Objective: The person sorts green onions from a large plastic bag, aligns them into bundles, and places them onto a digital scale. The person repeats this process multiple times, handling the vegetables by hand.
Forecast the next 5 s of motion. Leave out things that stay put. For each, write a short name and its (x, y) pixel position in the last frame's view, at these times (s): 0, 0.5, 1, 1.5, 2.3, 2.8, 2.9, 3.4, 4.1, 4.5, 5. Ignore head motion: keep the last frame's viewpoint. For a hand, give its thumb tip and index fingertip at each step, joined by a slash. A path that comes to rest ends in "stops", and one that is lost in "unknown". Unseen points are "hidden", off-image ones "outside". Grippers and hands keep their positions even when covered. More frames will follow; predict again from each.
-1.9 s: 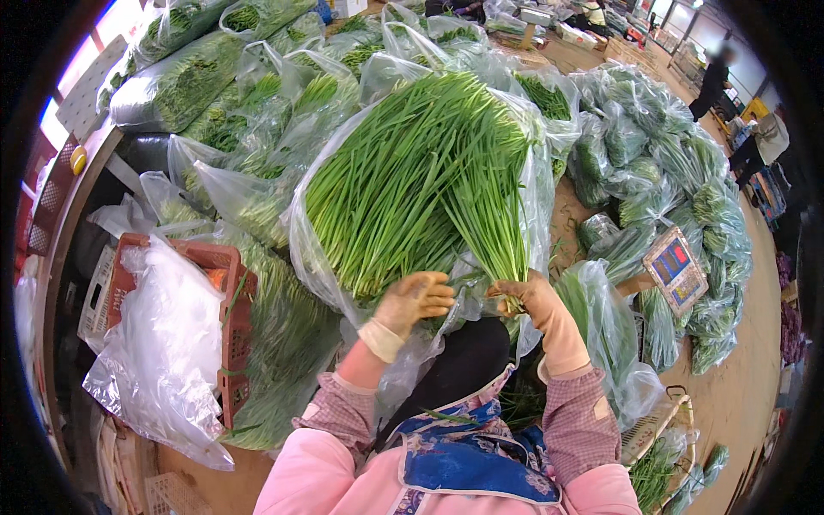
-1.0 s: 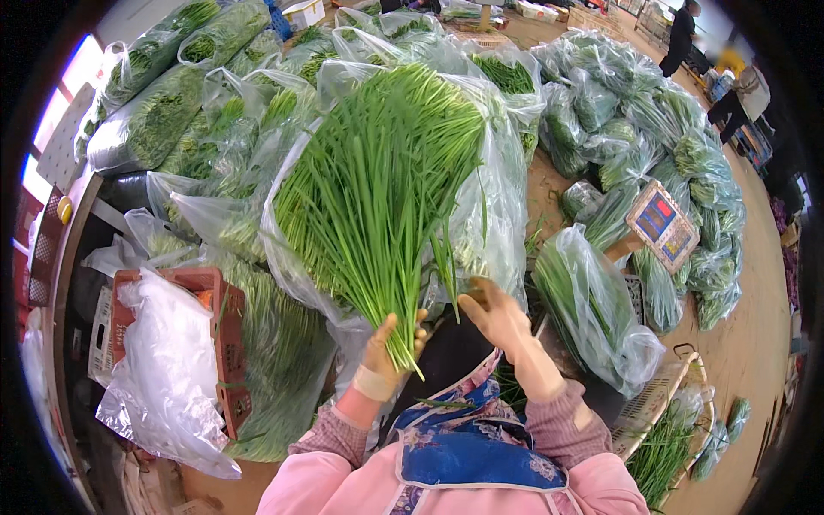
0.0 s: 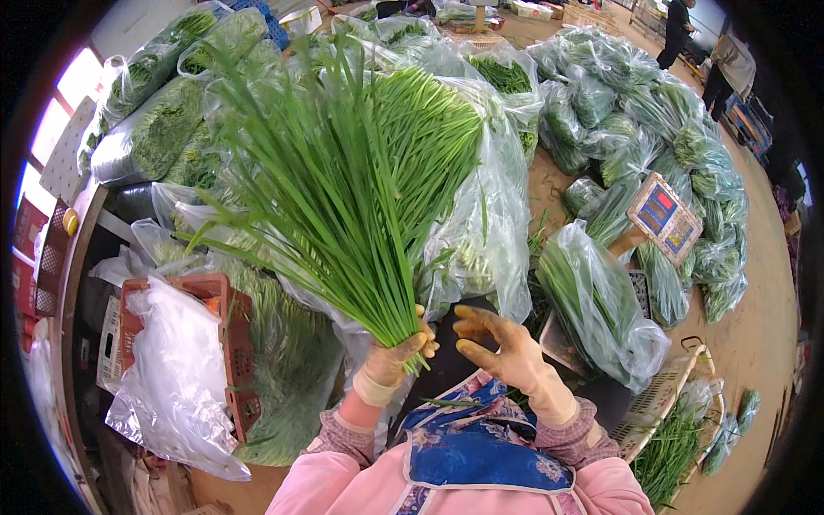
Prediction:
bunch of green onions: (345, 225) (491, 253) (509, 285) (499, 278) (557, 250) (640, 189) (623, 221) (614, 261) (601, 289) stops
bunch of green onions: hidden hidden hidden hidden hidden hidden hidden hidden hidden (361, 207) (335, 181)
clear plastic bag of green onions: (599, 304) (599, 304) (599, 304) (599, 304) (599, 304) (614, 314) (621, 307) (610, 306) (595, 296) stops
left hand: (427, 340)/(423, 312) (480, 365)/(483, 340) (471, 357)/(500, 361) (492, 362)/(494, 353) (548, 389)/(562, 347) (564, 258)/(566, 245) (562, 249)/(560, 236) (540, 226)/(550, 202) (418, 243)/(398, 214) (367, 269)/(328, 244) (334, 222)/(334, 206)
right hand: (459, 348)/(462, 311) (461, 341)/(458, 317) (489, 355)/(475, 347) (485, 344)/(485, 324) (540, 341)/(552, 303) (605, 276)/(616, 249) (598, 284)/(606, 254) (606, 307)/(606, 288) (628, 330)/(636, 307) (561, 317)/(557, 290) (465, 264)/(454, 247)

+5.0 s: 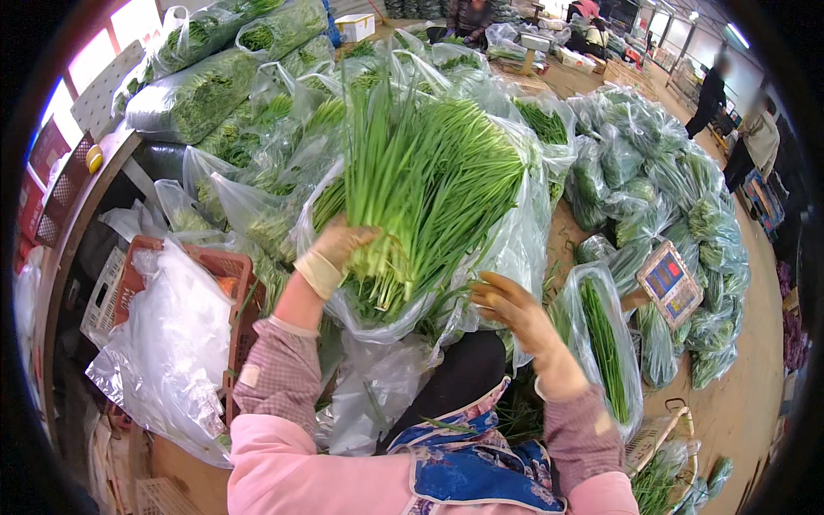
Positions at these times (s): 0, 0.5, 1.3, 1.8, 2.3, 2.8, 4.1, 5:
bunch of green onions: (384, 193) (441, 255) (439, 270) (438, 274) (442, 278) (451, 283) (435, 283) (434, 291)
left hand: (376, 232)/(375, 218) (430, 298)/(452, 299) (446, 306)/(441, 298) (446, 313)/(438, 298) (435, 313)/(442, 306) (439, 314)/(458, 315) (411, 329)/(426, 320) (432, 348)/(429, 332)
right hand: (496, 298)/(485, 281) (500, 301)/(500, 288) (486, 350)/(482, 343) (560, 337)/(555, 334) (503, 389)/(507, 371) (505, 343)/(506, 340) (473, 340)/(470, 324) (448, 344)/(452, 350)

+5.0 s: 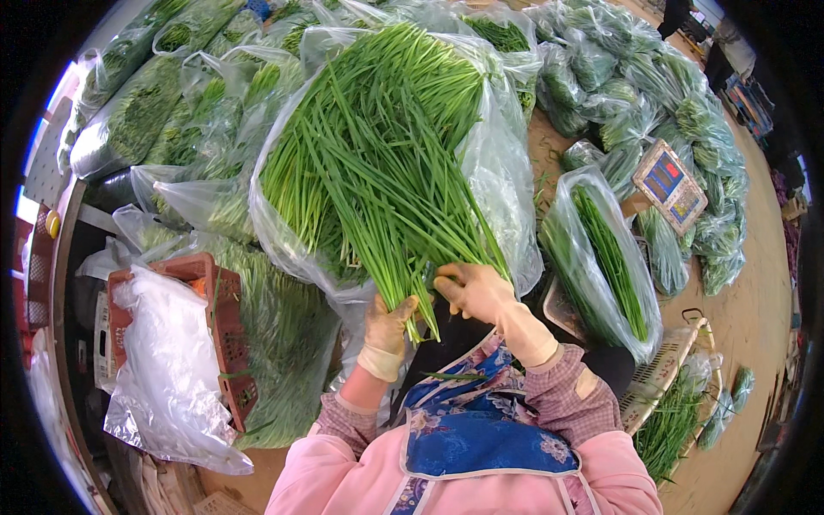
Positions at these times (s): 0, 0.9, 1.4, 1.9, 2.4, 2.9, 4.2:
left hand: (417, 295)/(411, 277) (412, 301)/(407, 282) (401, 285)/(407, 278) (407, 284)/(425, 274) (406, 287)/(403, 273) (409, 287)/(407, 279) (416, 280)/(416, 263)
right hand: (433, 288)/(440, 293) (440, 297)/(433, 271) (490, 368)/(490, 365) (439, 334)/(453, 328) (527, 368)/(526, 366) (502, 310)/(497, 294) (454, 298)/(450, 272)

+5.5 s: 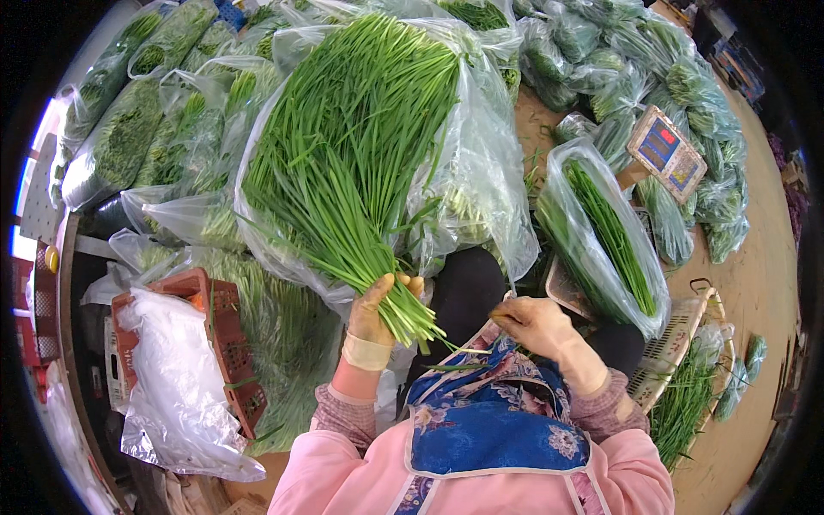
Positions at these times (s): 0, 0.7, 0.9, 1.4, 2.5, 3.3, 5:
bunch of green onions: (350, 245) (400, 241) (401, 239) (361, 232) (381, 210) (410, 204) (635, 254)
left hand: (385, 279)/(395, 271) (429, 286)/(447, 271) (438, 295)/(442, 274) (399, 272)/(400, 262) (402, 241)/(407, 229) (422, 225)/(441, 226) (529, 212)/(529, 195)
right hand: (492, 318)/(489, 308) (458, 262)/(461, 252) (441, 268)/(458, 243) (526, 341)/(513, 329) (544, 352)/(549, 318) (487, 311)/(478, 321) (606, 329)/(583, 305)

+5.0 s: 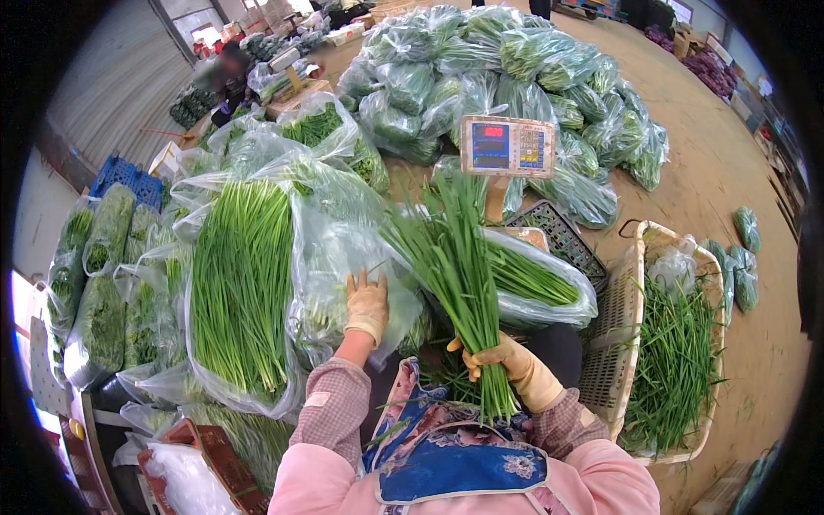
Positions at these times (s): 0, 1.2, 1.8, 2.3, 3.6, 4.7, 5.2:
bunch of green onions: (461, 283) (455, 320) (485, 321) (468, 163) (496, 261) stops
bunch of green onions: hidden hidden hidden hidden (222, 305) (227, 291) (258, 299)
clear plastic bag of green onions: (528, 283) (528, 283) (477, 259) (474, 277) (491, 268) stops
left hand: (389, 291)/(383, 277) (323, 336)/(309, 316) (424, 297)/(415, 292) (396, 236)/(369, 227) (235, 342)/(205, 342) (215, 295)/(212, 299) (280, 361)/(277, 345)
right hand: (481, 358)/(457, 347) (523, 322)/(505, 293) (543, 305)/(517, 274) (518, 255)/(522, 218) (435, 328)/(424, 299) (338, 343)/(334, 321) (310, 329)/(324, 280)

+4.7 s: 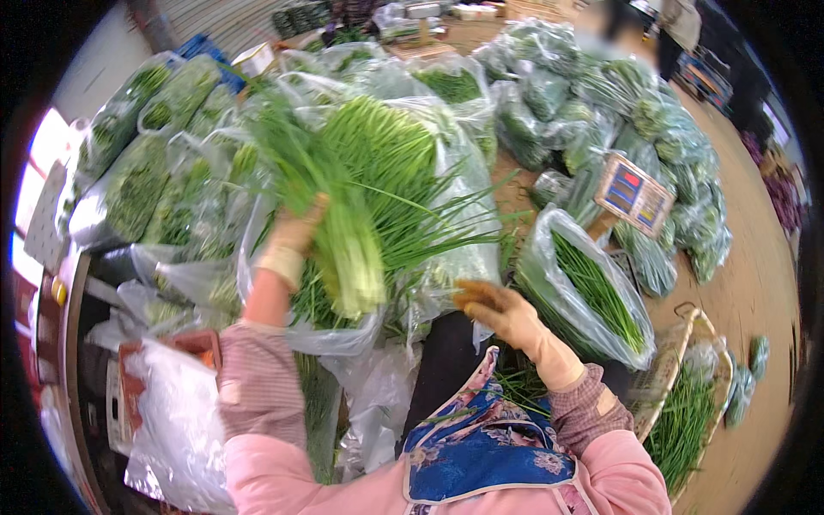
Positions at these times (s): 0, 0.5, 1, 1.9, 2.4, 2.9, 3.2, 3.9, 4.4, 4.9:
bunch of green onions: (322, 206) (365, 230) (394, 229) (384, 222) (401, 262) (387, 290) (374, 267) (362, 294) (359, 287) (371, 285)
left hand: (313, 205)/(292, 209) (363, 307)/(365, 288) (390, 306)/(391, 291) (386, 301)/(439, 288) (426, 316)/(449, 300) (443, 355)/(438, 339) (426, 340)/(419, 326) (405, 360)/(406, 343) (405, 361)/(400, 344) (413, 348)/(414, 347)
right hand: (463, 312)/(455, 286) (420, 284)/(447, 239) (439, 267)/(435, 252) (433, 296)/(424, 295) (474, 333)/(471, 309) (467, 357)/(465, 328) (437, 353)/(432, 319) (427, 409)/(423, 401) (419, 347)/(424, 345) (446, 347)/(450, 343)

